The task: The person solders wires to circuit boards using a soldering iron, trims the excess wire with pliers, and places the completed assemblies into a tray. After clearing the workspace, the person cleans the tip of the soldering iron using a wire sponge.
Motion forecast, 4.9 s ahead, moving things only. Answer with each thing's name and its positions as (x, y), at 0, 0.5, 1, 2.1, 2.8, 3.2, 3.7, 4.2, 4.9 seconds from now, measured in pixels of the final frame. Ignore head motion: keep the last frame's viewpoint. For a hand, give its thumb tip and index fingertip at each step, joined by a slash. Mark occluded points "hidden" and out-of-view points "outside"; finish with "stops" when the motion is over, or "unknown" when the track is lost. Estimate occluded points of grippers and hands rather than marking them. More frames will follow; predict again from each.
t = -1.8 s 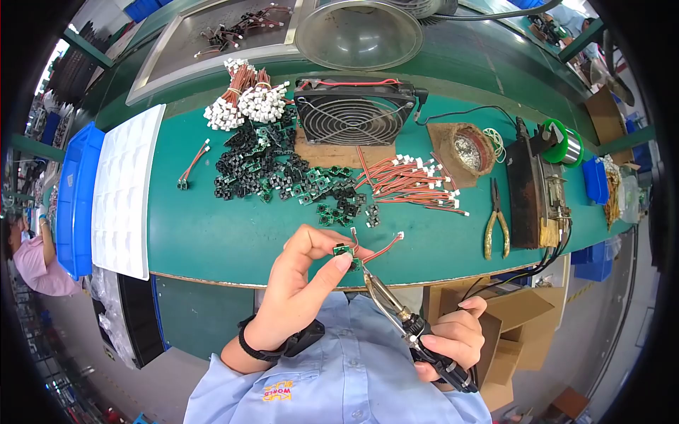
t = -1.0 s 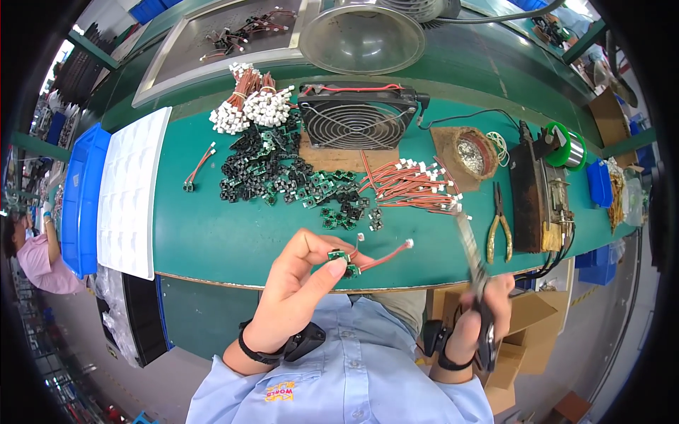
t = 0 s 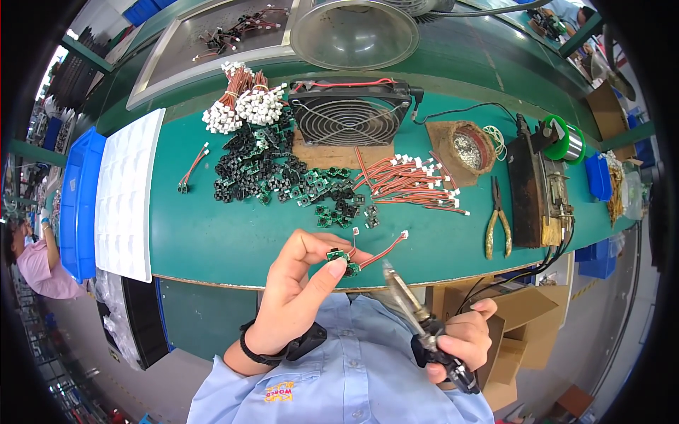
black soldering iron with solder feed tube: (428, 331) (481, 253) (438, 281) (460, 331) (447, 340) (491, 260) (456, 203) (471, 227) (464, 256)
small green circuit board with two leads: (343, 261) (360, 301) (177, 226) (177, 210) stops
bunch of red wires with white connectors: (411, 183) (411, 183) (411, 183) (411, 183) (411, 183) (411, 183) (411, 183) (440, 222) (426, 221)
red lead wire with white connector: (362, 166) (362, 166) (362, 166) (362, 166) (362, 166) (362, 166) (362, 166) (362, 166) (376, 195)
left hand: (340, 262)/(334, 260) (361, 302)/(359, 290) (173, 232)/(173, 224) (412, 359)/(425, 347) (411, 358)/(420, 345) (317, 306)/(321, 287) (367, 240)/(390, 200) (399, 256)/(427, 221) (366, 206)/(356, 199)
right hand: (419, 368)/(436, 339) (451, 263)/(476, 243) (421, 342)/(449, 286) (453, 371)/(474, 327) (429, 370)/(462, 343) (463, 266)/(481, 254) (438, 226)/(446, 208) (441, 243)/(463, 235) (436, 271)/(458, 271)

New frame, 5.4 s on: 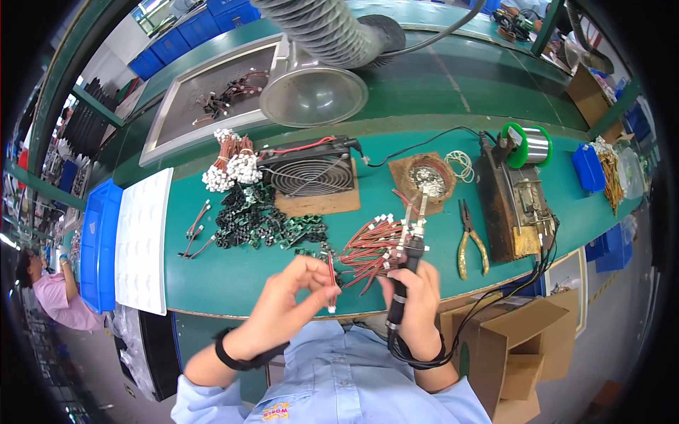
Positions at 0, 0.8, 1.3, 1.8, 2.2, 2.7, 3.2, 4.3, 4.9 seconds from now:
black soldering iron with solder feed tube: (410, 260) (366, 304) (378, 308) (437, 289) (430, 283) (390, 295) (361, 301) (357, 301) (362, 299)
red lead wire with white connector: (332, 278) (325, 337) (342, 337) (343, 336) (344, 336) (345, 335) (321, 338) (329, 337) (344, 337)
small green circuit board with black sockets: hidden (329, 284) (329, 284) (332, 280) (321, 286) (332, 334) (315, 335) (322, 334) (330, 334)
left hand: (332, 295)/(330, 279) (331, 341)/(326, 331) (339, 340)/(340, 334) (332, 299)/(327, 289) (318, 294)/(319, 282) (328, 335)/(340, 321) (307, 331)/(325, 325) (312, 332)/(327, 326) (322, 338)/(331, 324)
right hand: (387, 279)/(398, 273) (340, 339)/(356, 327) (358, 339)/(365, 331) (397, 320)/(427, 311) (393, 319)/(425, 300) (353, 342)/(386, 320) (327, 344)/(351, 328) (328, 343)/(348, 327) (337, 341)/(355, 322)

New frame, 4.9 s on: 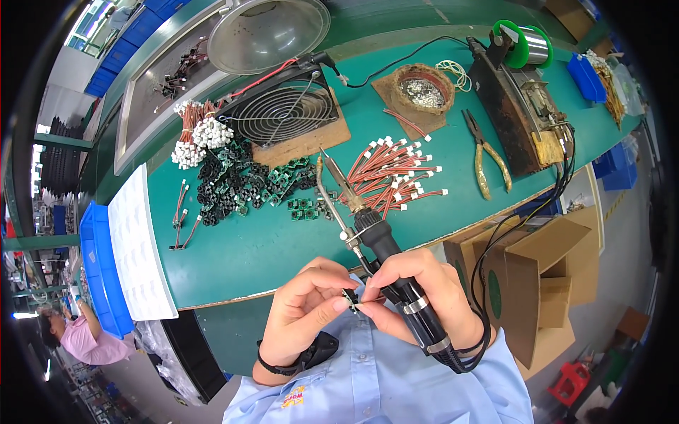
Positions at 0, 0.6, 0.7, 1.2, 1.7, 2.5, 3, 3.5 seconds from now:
black soldering iron with solder feed tube: (382, 246) (385, 241) (386, 241) (388, 240) (406, 237) (473, 219) (412, 299) (409, 296)
red lead wire with white connector: (370, 302) (374, 301) (376, 300) (379, 300) (378, 290) (371, 228) (348, 217) (348, 221)
small green circuit board with black sockets: (351, 300) (357, 302) (359, 301) (364, 299) (363, 288) (331, 253) (320, 240) (321, 243)
left hand: (343, 304)/(350, 286) (347, 306)/(357, 286) (347, 306)/(358, 287) (351, 305)/(361, 284) (357, 295)/(357, 275) (324, 249)/(322, 248) (321, 239)/(319, 238) (323, 241)/(322, 240)
right hand: (362, 305)/(379, 278) (368, 306)/(387, 274) (370, 305)/(389, 273) (373, 305)/(392, 273) (377, 304)/(390, 276) (423, 295)/(462, 242) (404, 333)/(412, 309) (404, 332)/(414, 303)

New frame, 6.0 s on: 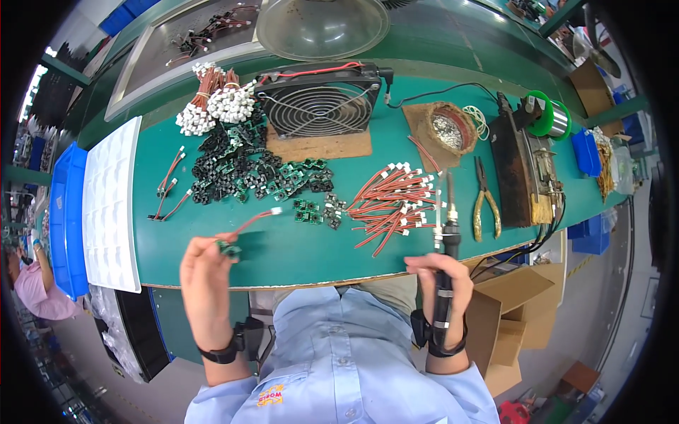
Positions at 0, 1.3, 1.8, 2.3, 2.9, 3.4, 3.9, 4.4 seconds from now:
black soldering iron with solder feed tube: (449, 252) (415, 230) (402, 237) (394, 239) (394, 241) stops
red lead wire with white connector: (254, 219) (362, 257) (362, 265) (359, 272) (362, 281) (363, 285) stops
small green circuit board with black sockets: (228, 249) (337, 272) (333, 269) (342, 278) (345, 286) stops
red lead wire with white connector: hidden (362, 279) (357, 283) (360, 297) (364, 304) (367, 308) stops
left hand: (213, 249)/(218, 249) (332, 281)/(330, 261) (329, 273)/(341, 252) (331, 278)/(351, 256) (332, 288)/(344, 265) (331, 292)/(341, 269) (333, 291)/(345, 268) (336, 290)/(347, 268)
right hand: (421, 267)/(436, 251) (372, 276)/(408, 250) (368, 286)/(392, 260) (357, 299)/(381, 264) (360, 309)/(388, 269) (364, 312)/(389, 274) unknown

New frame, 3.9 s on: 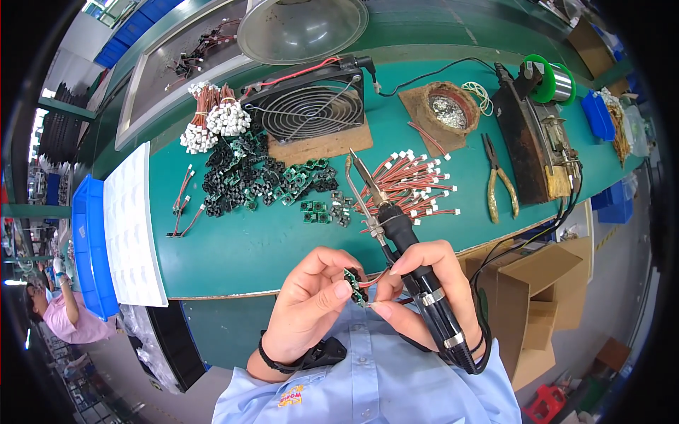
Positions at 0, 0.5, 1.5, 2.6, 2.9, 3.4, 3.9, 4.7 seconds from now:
black soldering iron with solder feed tube: (401, 237) (401, 238) (393, 244) (393, 243) (391, 243) (384, 242) stops
red lead wire with white connector: (371, 281) (372, 282) (349, 293) (349, 297) (349, 298) (352, 300) (353, 304) (350, 299)
small green circuit board with black sockets: (355, 287) (357, 287) (351, 292) (354, 295) (354, 296) (356, 299) (358, 302) (354, 298)
left hand: (341, 289)/(353, 264) (344, 287)/(355, 265) (340, 290)/(346, 269) (342, 292)/(345, 275) stops

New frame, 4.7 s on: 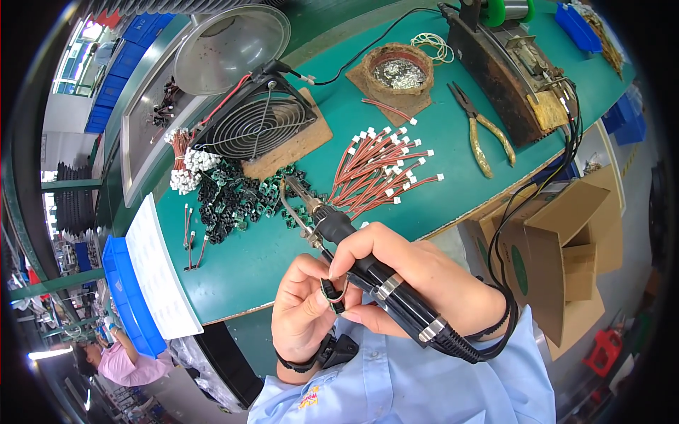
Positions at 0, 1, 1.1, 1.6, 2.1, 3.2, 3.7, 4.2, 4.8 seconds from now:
black soldering iron with solder feed tube: (341, 232) (370, 232) (375, 234) (429, 218) (391, 204) (361, 240) (361, 242) (357, 243) (356, 239)
red lead wire with white connector: (342, 295) (286, 236) (286, 236) (286, 236) (317, 238) (338, 290) (340, 289) (338, 292) (342, 298)
small green circuit board with black sockets: (332, 296) (307, 240) (307, 240) (307, 240) (312, 266) (334, 293) (336, 293) stops
red lead wire with white connector: hidden (351, 291) (356, 289) (355, 278) (354, 268) (352, 314) (354, 313) (354, 312) (363, 311)
left hand: (322, 293)/(325, 273) (341, 289)/(335, 276) (350, 296)/(343, 286) (339, 280)/(330, 277) (317, 271)/(307, 251) (317, 294)/(340, 270) (318, 292)/(340, 270) (318, 297)/(337, 273) (322, 301)/(342, 277)
right hand: (356, 319)/(343, 274) (367, 287)/(355, 263) (367, 288)/(356, 272) (388, 277)/(411, 253) (372, 271)/(392, 233) (350, 319)/(345, 289) (353, 318)/(346, 290) (352, 312)/(348, 286) (358, 317)/(351, 283)

